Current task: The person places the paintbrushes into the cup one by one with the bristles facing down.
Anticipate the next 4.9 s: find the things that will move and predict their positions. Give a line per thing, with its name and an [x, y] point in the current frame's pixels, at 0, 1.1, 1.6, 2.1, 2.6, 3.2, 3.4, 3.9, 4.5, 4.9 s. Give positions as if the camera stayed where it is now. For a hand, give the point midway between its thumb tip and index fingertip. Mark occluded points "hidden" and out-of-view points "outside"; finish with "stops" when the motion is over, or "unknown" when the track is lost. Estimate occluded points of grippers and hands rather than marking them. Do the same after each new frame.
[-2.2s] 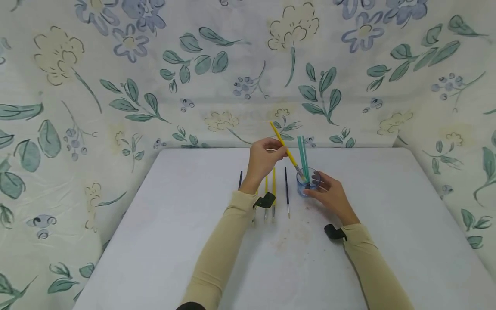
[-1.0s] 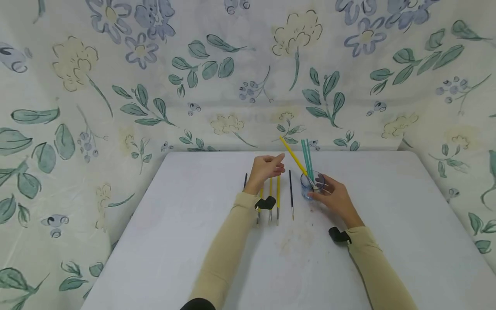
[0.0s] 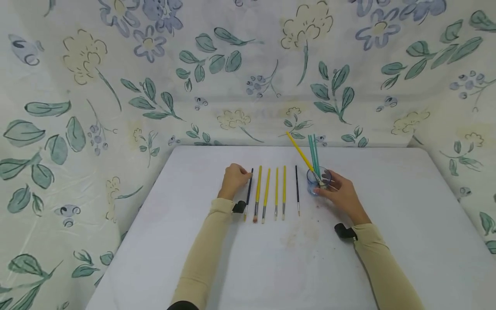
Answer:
dark blue paintbrush: [249, 194] [244, 183] [261, 155] [283, 150] [296, 156] [302, 163] stops
left hand: [236, 175] [232, 168] [240, 143] [262, 141] [275, 149] [284, 156] [286, 158] [287, 162] [272, 162] [251, 162]

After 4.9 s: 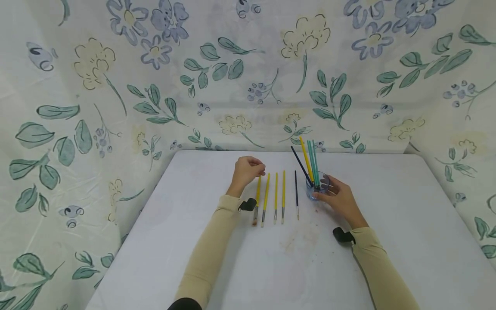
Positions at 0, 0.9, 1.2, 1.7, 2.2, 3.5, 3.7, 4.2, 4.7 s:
wide yellow paintbrush with brown bristles: [257, 198] [257, 198] [257, 198] [254, 200] [252, 191] [280, 160] [282, 157] [293, 162] [300, 165]
left hand: [251, 165] [245, 182] [246, 185] [245, 189] [239, 180] [259, 153] [264, 152] [275, 155] [284, 162]

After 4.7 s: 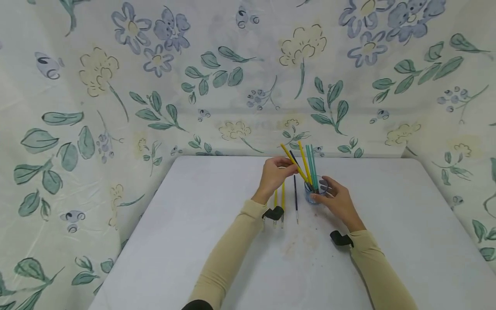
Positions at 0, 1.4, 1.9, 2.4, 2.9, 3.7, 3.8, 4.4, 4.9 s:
yellow paintbrush: [266, 203] [266, 203] [266, 203] [266, 203] [263, 207] [267, 200] [269, 199] [276, 186] [285, 174]
left hand: [283, 166] [276, 177] [253, 183] [253, 189] [252, 192] [251, 182] [251, 181] [253, 170] [260, 162]

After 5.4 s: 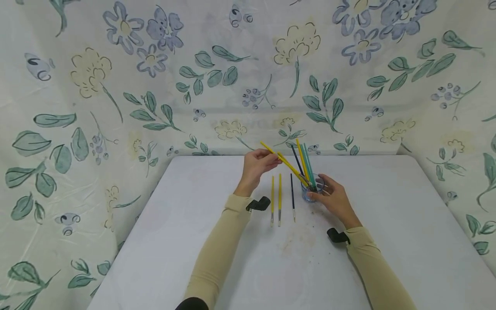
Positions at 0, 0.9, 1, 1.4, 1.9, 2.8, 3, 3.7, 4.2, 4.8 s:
yellow paintbrush: [287, 164] [294, 167] [294, 167] [298, 169] stops
left hand: [264, 154] [276, 160] [277, 161] [280, 163] [269, 167] [258, 185] [260, 188] [258, 193] [257, 193] [255, 184]

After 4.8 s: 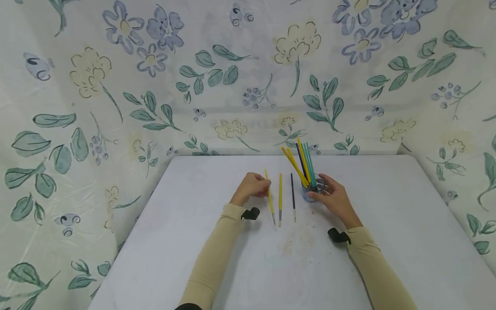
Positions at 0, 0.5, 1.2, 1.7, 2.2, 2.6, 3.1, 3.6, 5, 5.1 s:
thin yellow paintbrush: [270, 198] [279, 185] [284, 172] [287, 165] [293, 164] [295, 166] stops
left hand: [256, 184] [259, 172] [263, 162] [267, 157] [275, 157] [279, 160] [279, 164] [264, 170] [265, 188] [265, 189]

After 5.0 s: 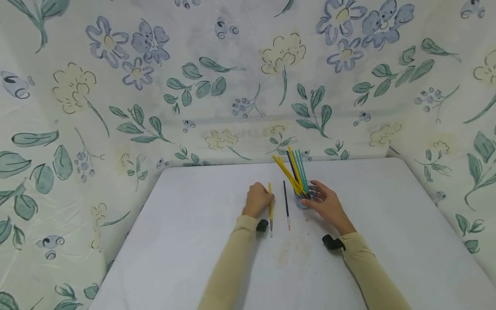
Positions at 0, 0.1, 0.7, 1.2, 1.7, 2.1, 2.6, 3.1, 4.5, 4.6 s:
yellow paintbrush: [271, 209] [269, 210] [271, 212] [272, 206] [273, 198] [274, 193] [276, 187] [275, 179] [285, 176] [286, 176]
left hand: [257, 197] [257, 197] [256, 198] [252, 190] [251, 183] [252, 179] [252, 173] [252, 168] [267, 169] [267, 169]

